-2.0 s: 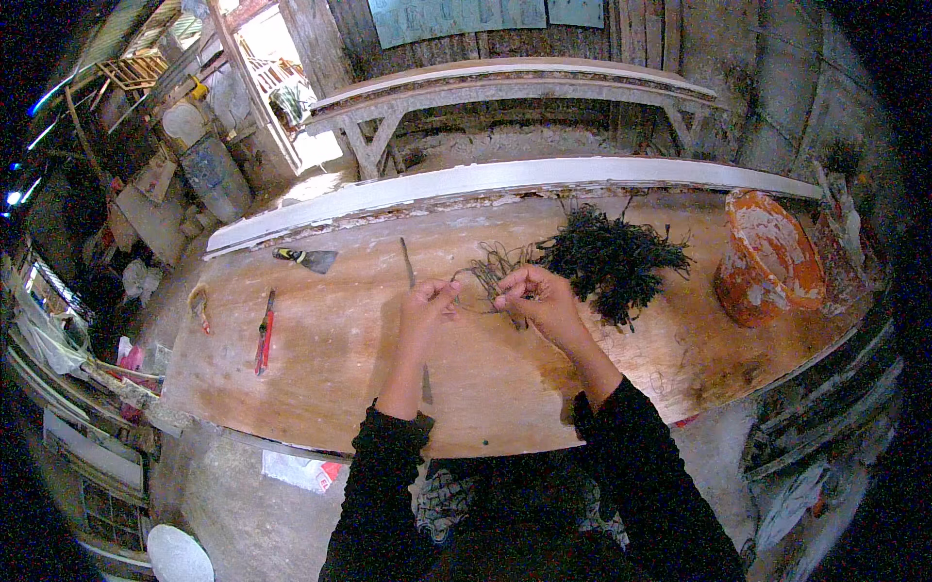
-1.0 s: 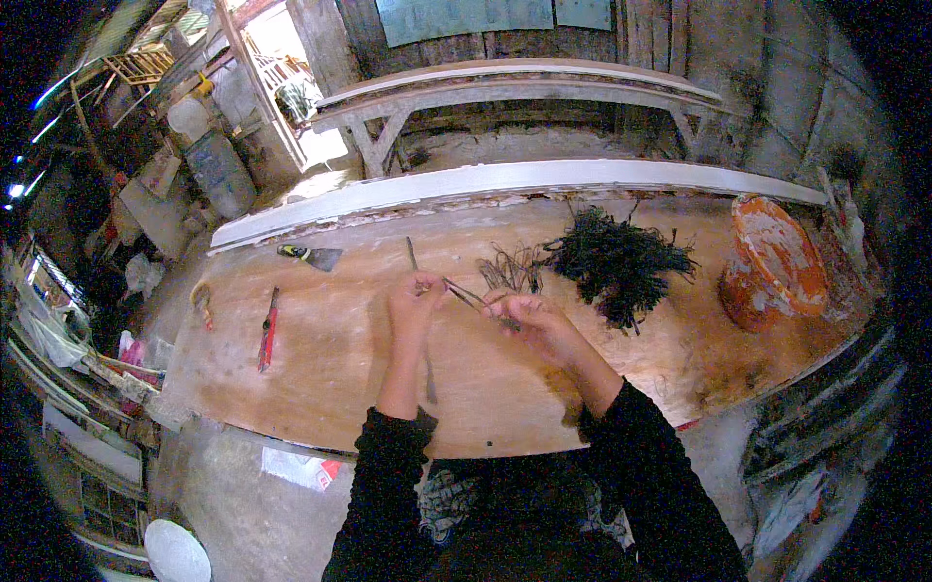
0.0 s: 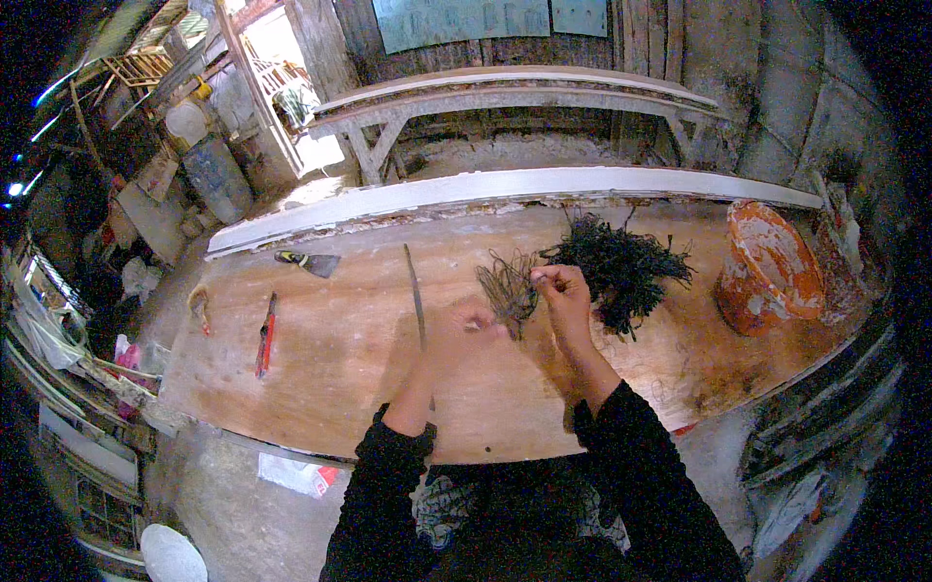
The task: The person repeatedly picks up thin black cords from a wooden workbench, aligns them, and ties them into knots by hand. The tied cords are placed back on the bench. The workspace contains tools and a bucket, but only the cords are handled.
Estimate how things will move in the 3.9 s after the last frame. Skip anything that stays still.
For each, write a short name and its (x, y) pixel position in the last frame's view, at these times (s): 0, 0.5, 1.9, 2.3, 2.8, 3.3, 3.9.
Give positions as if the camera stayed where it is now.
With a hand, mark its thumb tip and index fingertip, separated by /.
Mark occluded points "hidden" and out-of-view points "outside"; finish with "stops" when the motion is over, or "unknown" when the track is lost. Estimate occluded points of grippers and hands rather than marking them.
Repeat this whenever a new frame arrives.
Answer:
thin twisted black cord: (517, 308) (461, 307) (512, 293) (453, 311) (463, 310) (529, 307) (455, 300)
left hand: (498, 326)/(489, 322) (437, 286)/(432, 285) (483, 313)/(477, 309) (440, 289)/(438, 284) (450, 295)/(451, 287) (512, 347)/(513, 344) (442, 282)/(439, 283)
right hand: (537, 277)/(540, 274) (508, 323)/(491, 337) (543, 270)/(549, 265) (475, 351)/(471, 342) (484, 342)/(485, 337) (538, 278)/(542, 268) (491, 338)/(492, 329)

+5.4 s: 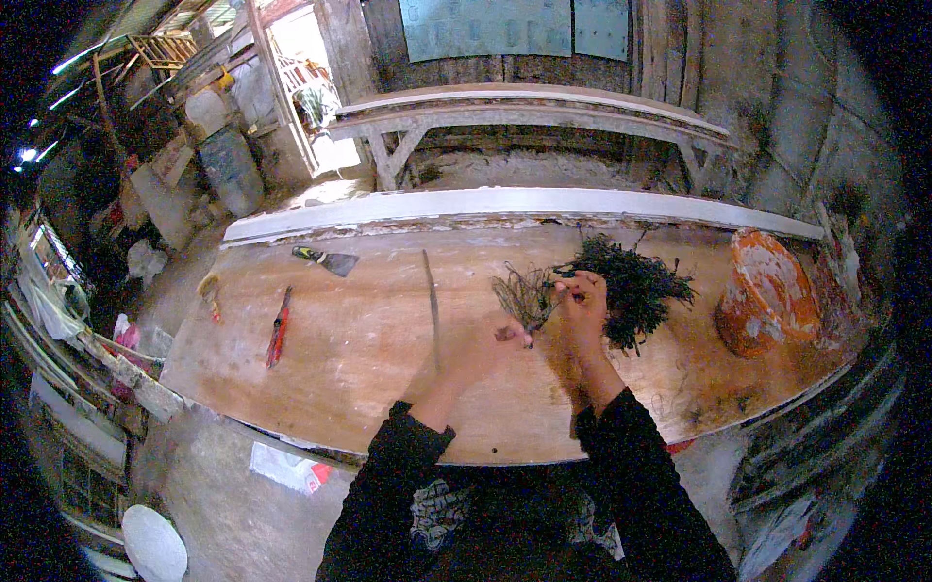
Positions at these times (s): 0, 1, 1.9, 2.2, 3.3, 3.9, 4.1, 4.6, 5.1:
thin twisted black cord: (545, 317) (490, 319) (543, 318) (478, 313) (544, 323) (509, 303) (470, 316) (482, 316) (552, 327)
left hand: (526, 339)/(520, 337) (480, 303)/(481, 303) (519, 328)/(515, 327) (463, 295)/(459, 296) (545, 358)/(545, 351) (481, 302)/(480, 301) (461, 293)/(461, 294) (468, 297)/(466, 297) (550, 356)/(548, 351)
right hand: (559, 283)/(561, 282) (506, 344)/(503, 340) (547, 293)/(550, 288) (495, 347)/(493, 339) (553, 288)/(559, 290) (536, 305)/(540, 302) (500, 344)/(492, 348) (500, 346)/(500, 344) (555, 293)/(558, 291)

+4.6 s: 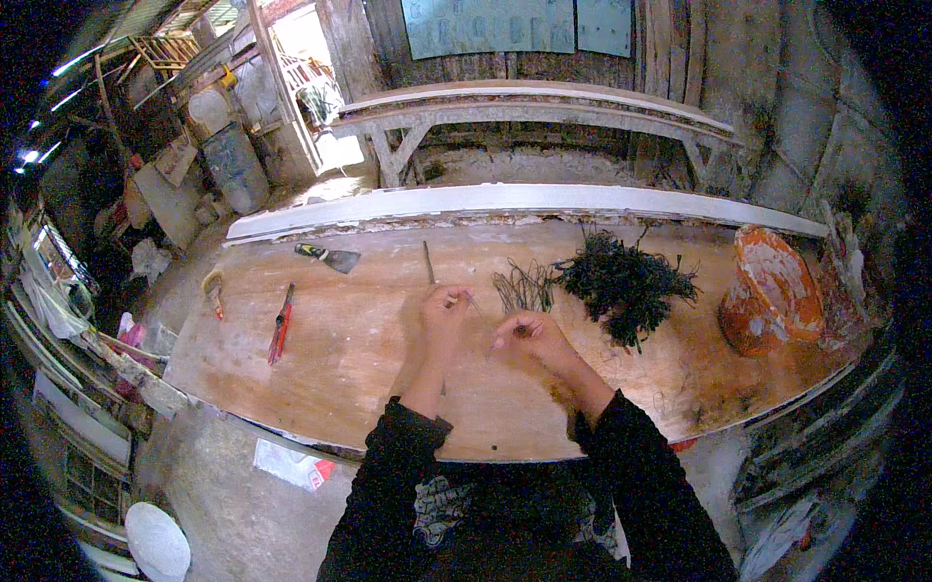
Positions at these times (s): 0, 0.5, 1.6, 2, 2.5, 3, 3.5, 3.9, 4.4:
thin twisted black cord: (481, 313) (551, 324) (474, 332) (473, 316) (529, 303) (525, 304) hidden hidden hidden
flat black cord strip: (433, 282) (433, 282) (433, 282) (433, 282) (436, 308) (436, 295) (457, 285) stops
left hand: (467, 294)/(466, 293) (549, 353)/(547, 348) (434, 283)/(440, 289) (428, 278)/(436, 283) (440, 309)/(429, 300) (430, 304)/(428, 294) (451, 291)/(461, 278) (435, 287)/(444, 273) (436, 288)/(446, 274)
right hand: (498, 343)/(498, 341) (555, 289)/(558, 287) (482, 356)/(477, 350) (497, 338)/(498, 340) (540, 295)/(551, 304) (535, 298)/(545, 306) (532, 300)/(548, 262) (537, 296)/(539, 282) (522, 310)/(519, 314)

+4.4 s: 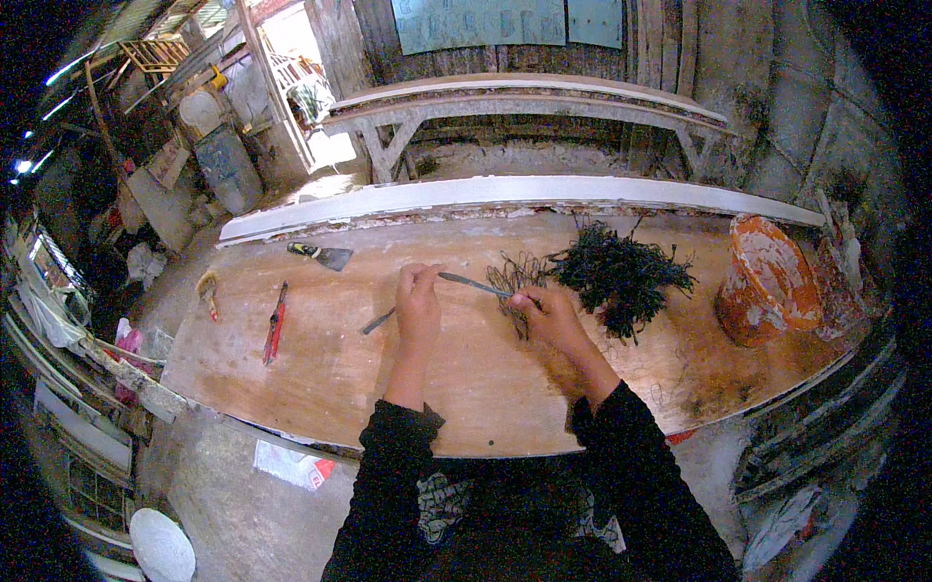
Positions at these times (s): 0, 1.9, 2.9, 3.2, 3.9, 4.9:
flat black cord strip: (449, 276) (518, 266) (502, 271) (487, 267) (472, 266) (495, 264)
left hand: (428, 282)/(438, 268) (502, 315)/(503, 310) (503, 309)/(500, 305) (493, 303)/(493, 307) (484, 296)/(486, 302) (496, 306)/(492, 299)
right hand: (515, 302)/(513, 307) (510, 308)/(515, 306) (504, 314)/(508, 316) (502, 317)/(502, 314) (497, 324)/(491, 316) (512, 306)/(513, 302)

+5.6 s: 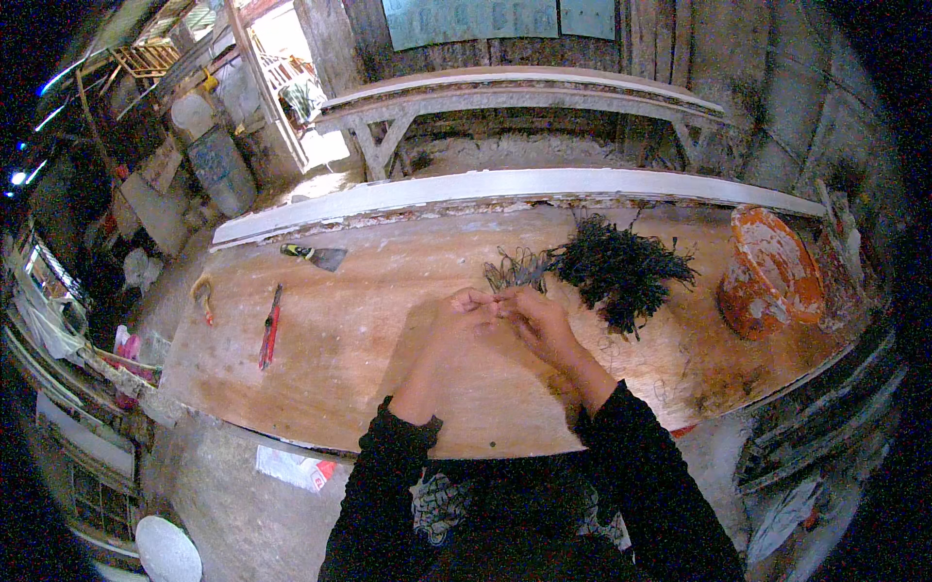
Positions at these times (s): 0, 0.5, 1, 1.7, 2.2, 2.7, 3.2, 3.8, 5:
flat black cord strip: (497, 295) (504, 300) (510, 302) (510, 304) (504, 299) (519, 328) (521, 331) (521, 339) (487, 302)
left hand: (492, 307)/(490, 300) (502, 307)/(485, 276) (505, 312)/(487, 281) (498, 308)/(484, 280) (493, 301)/(483, 290) (493, 304)/(496, 296) (498, 311)/(500, 300) (478, 292)/(479, 295) (480, 292)/(484, 298)
right hand: (512, 317)/(504, 310) (511, 304)/(513, 302) (514, 298)/(518, 298) (510, 308)/(511, 302) (507, 305)/(509, 306) (512, 305)/(509, 305) (507, 306)/(507, 299) (501, 310)/(502, 306) (494, 318)/(495, 321)

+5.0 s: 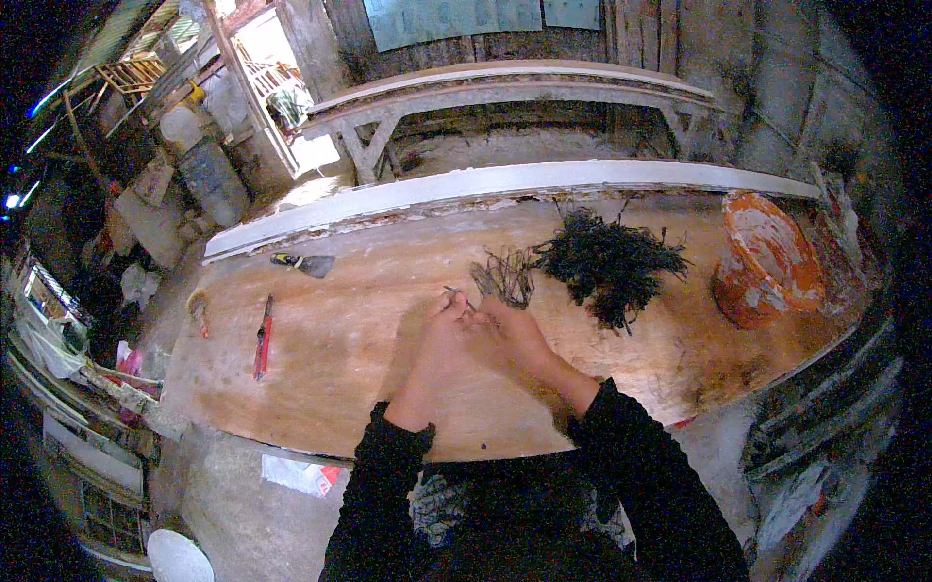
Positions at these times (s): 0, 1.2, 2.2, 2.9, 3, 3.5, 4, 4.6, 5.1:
flat black cord strip: (469, 304) (498, 291) (477, 289) (442, 306) (432, 311) (465, 304) (499, 308) (434, 315) (473, 296)
left hand: (461, 294)/(465, 300) (476, 311)/(475, 298) (459, 299)/(452, 280) (424, 290)/(422, 286) (427, 290)/(425, 289) (450, 299)/(453, 296) (489, 334)/(485, 332) (425, 291)/(423, 291) (468, 309)/(465, 306)
right hand: (476, 320)/(478, 323) (512, 281)/(510, 281) (507, 298)/(510, 284) (469, 345)/(469, 336) (454, 368)/(451, 360) (477, 327)/(485, 326) (530, 276)/(527, 267) (457, 365)/(453, 360) (495, 308)/(497, 308)

